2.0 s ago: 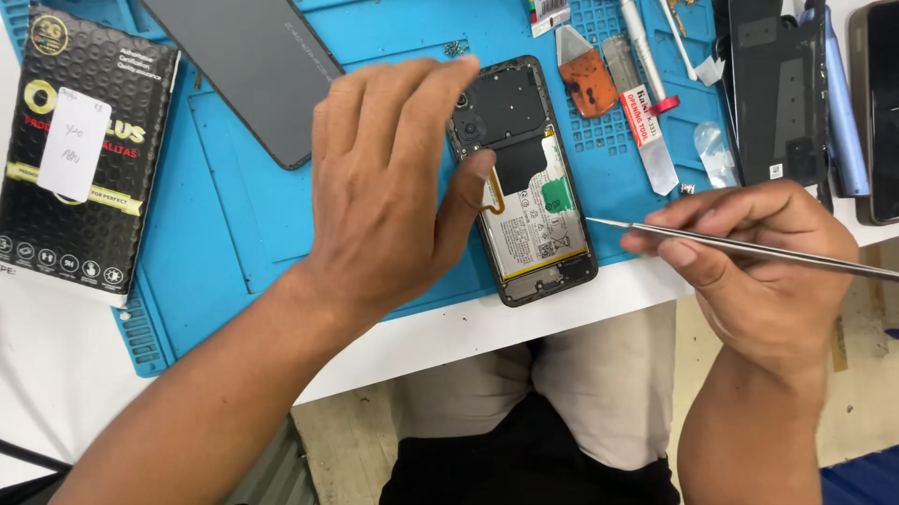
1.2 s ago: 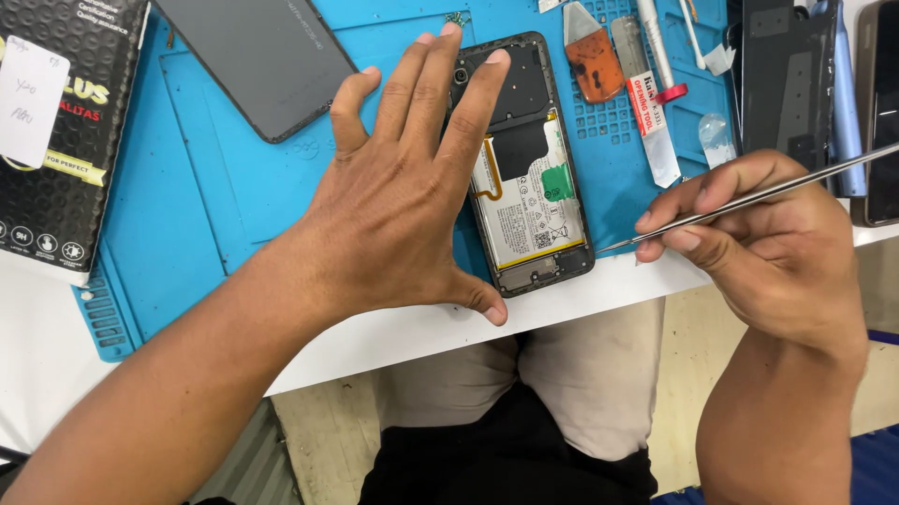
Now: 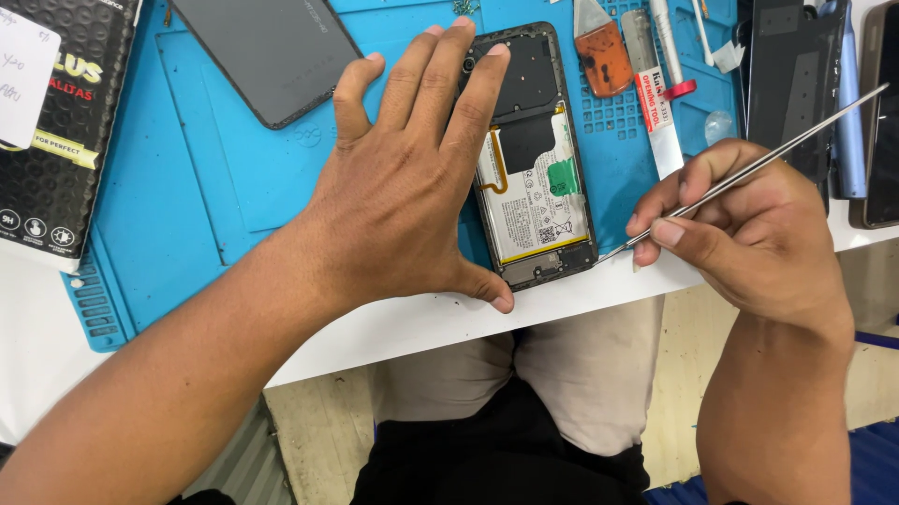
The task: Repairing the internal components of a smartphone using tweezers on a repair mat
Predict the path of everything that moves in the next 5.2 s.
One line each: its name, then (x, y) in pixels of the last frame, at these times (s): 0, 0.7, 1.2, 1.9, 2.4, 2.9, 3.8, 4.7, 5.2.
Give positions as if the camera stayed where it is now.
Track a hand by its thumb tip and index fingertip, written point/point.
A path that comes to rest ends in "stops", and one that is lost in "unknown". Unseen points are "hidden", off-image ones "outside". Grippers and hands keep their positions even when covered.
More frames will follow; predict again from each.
metal tweezers: (744, 173) (759, 209) (757, 224) (764, 223) (761, 221) (723, 233) (752, 230) (762, 207) (756, 185)
right hand: (658, 227)/(681, 213) (676, 250)/(702, 224) (661, 260)/(687, 239) (678, 253)/(704, 233) (673, 253)/(702, 234) (639, 259)/(667, 247) (660, 257)/(693, 242) (673, 247)/(699, 223) (668, 239)/(689, 227)

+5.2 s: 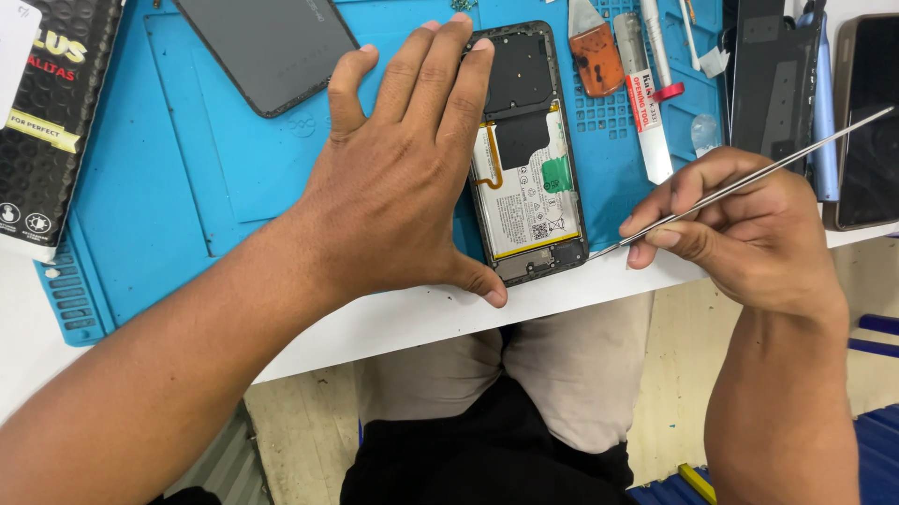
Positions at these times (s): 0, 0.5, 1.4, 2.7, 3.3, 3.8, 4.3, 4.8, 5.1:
metal tweezers: (742, 182) (700, 228) (726, 250) (723, 262) (732, 258) (715, 267) (738, 260) (710, 271) (727, 264)
right hand: (657, 234)/(678, 222) (614, 262)/(629, 246) (641, 268)/(672, 252) (639, 272)/(671, 262) (646, 267)/(678, 260) (631, 276)/(664, 265) (655, 267)/(687, 259) (629, 280)/(659, 270) (645, 268)/(680, 260)

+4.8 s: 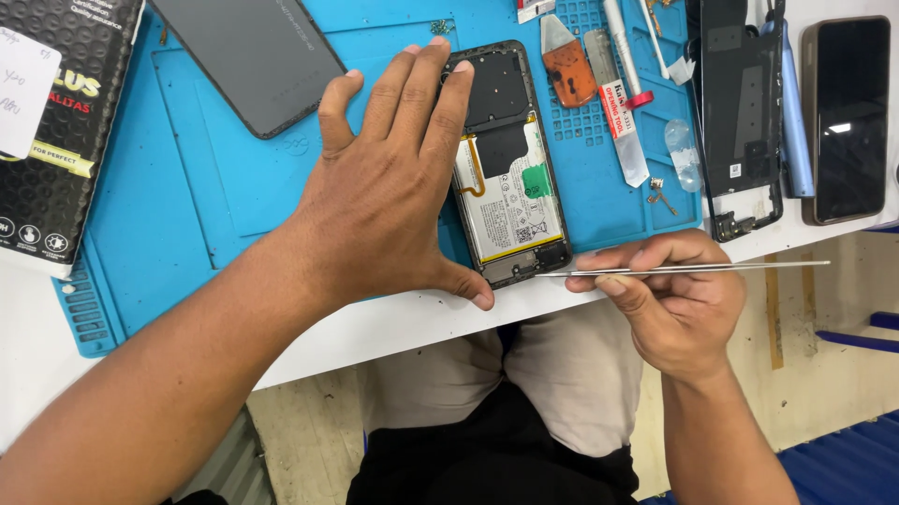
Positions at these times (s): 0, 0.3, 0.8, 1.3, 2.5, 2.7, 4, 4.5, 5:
metal tweezers: (683, 268) (699, 261) (680, 267) (701, 257) (686, 256) (686, 256) (688, 256) (677, 264) (684, 262)
right hand: (608, 280)/(637, 270) (624, 268)/(656, 259) (606, 278)/(636, 267) (626, 269)/(659, 257) (617, 269)/(648, 258) (619, 269)/(647, 258) (616, 271)/(646, 259) (599, 276)/(630, 266) (609, 275)/(641, 264)

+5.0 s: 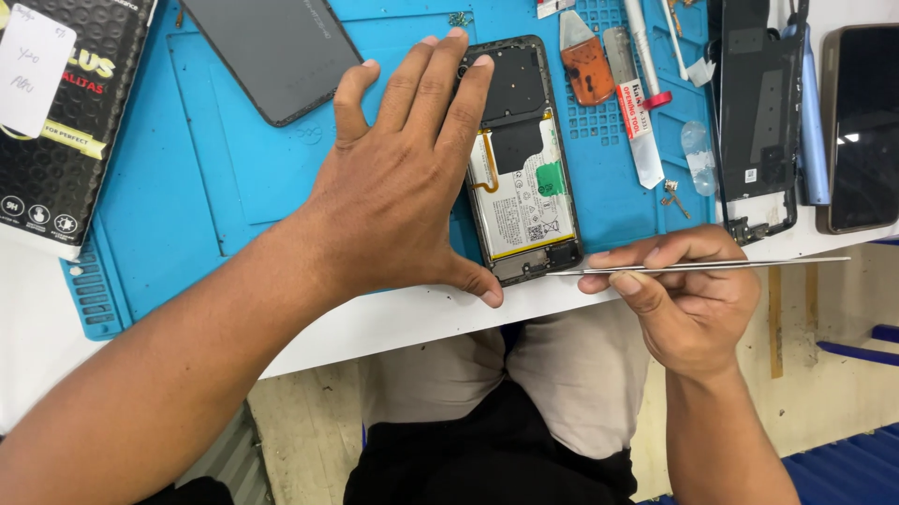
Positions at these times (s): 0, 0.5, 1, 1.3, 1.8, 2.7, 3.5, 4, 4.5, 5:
metal tweezers: (698, 265) (755, 250) (764, 254) (761, 252) (757, 251) (748, 227) stops
left hand: (499, 319)/(478, 64) (484, 337)/(593, 209) (547, 267)/(528, 276) (525, 277)/(517, 275) (554, 279)/(555, 268) (550, 264)/(511, 285) (534, 246)/(499, 283) (554, 251)/(516, 276) (571, 266)/(571, 252) (551, 275)/(557, 259)
right hand: (621, 276)/(654, 266) (699, 253)/(732, 241) (711, 252)/(745, 243) (711, 252)/(743, 243) (701, 254)/(730, 242) (700, 244)/(707, 217) stops

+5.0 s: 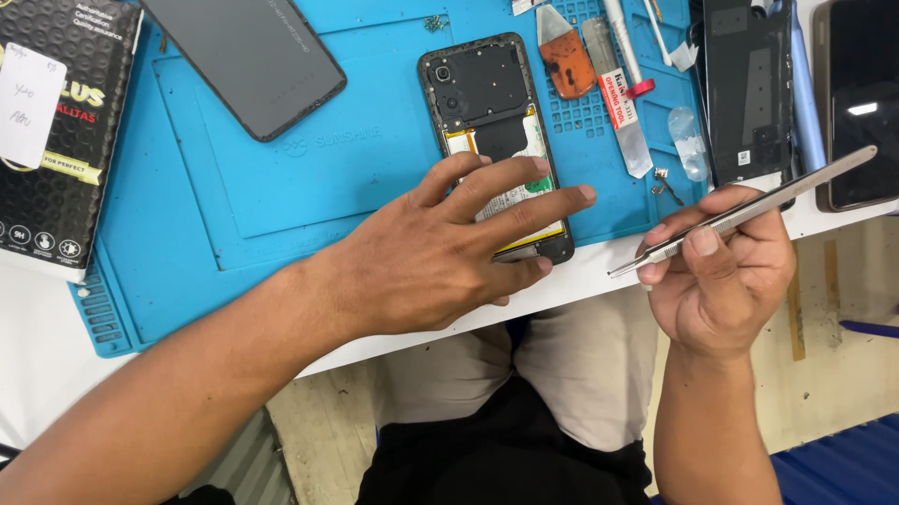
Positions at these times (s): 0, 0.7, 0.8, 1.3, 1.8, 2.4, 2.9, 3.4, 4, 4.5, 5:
metal tweezers: (743, 212) (716, 250) (717, 249) (713, 243) (718, 243) (718, 242) stops
left hand: (539, 272)/(544, 256) (526, 280)/(532, 246) (514, 268)/(474, 289) (527, 275)/(506, 264) (510, 246)/(462, 286) (501, 241)/(494, 264) (486, 249)/(462, 280) (526, 254)/(480, 283) (503, 301)/(488, 267) (547, 407)/(493, 335) (557, 441)/(505, 380)
right hand: (696, 233)/(704, 204) (651, 256)/(672, 238) (653, 254)/(677, 236) (653, 248)/(681, 229) (654, 244)/(679, 228) (653, 241)/(680, 228) (655, 238)/(683, 227) (655, 241)/(681, 225) (657, 242)/(683, 226) stops

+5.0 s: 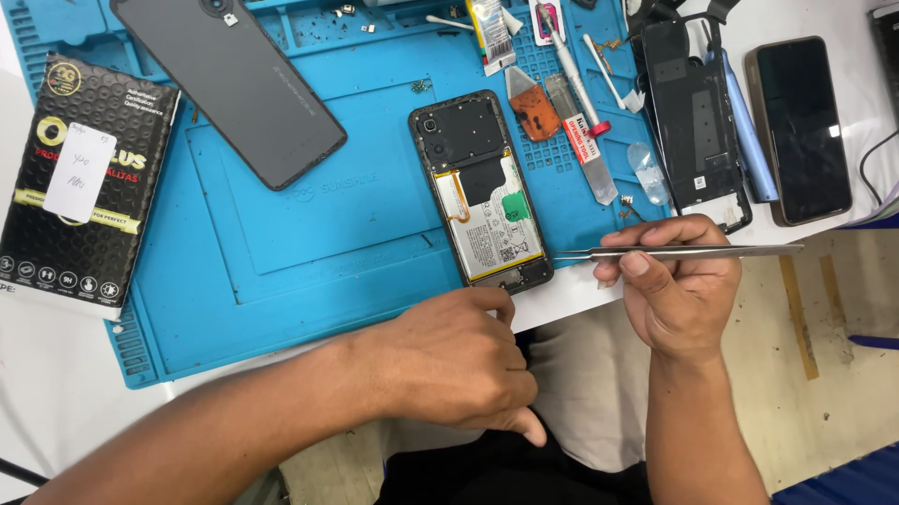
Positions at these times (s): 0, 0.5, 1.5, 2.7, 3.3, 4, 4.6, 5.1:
metal tweezers: (680, 252) (674, 270) (607, 298) (614, 288) (605, 288) (599, 296) (590, 314) (601, 323)
left hand: (545, 442)/(498, 391) (471, 239)/(401, 258) (462, 308)/(429, 128) (463, 314)/(427, 127) (464, 314)/(426, 127) (462, 311)/(426, 124) (455, 303)/(423, 127) (458, 305)/(420, 129)
right hand: (629, 258)/(648, 243) (620, 277)/(636, 257) (543, 313)/(560, 296) (555, 309)/(563, 291) (548, 309)/(557, 288) (541, 310)/(552, 288) (522, 321)/(541, 308) (541, 317)/(555, 307)

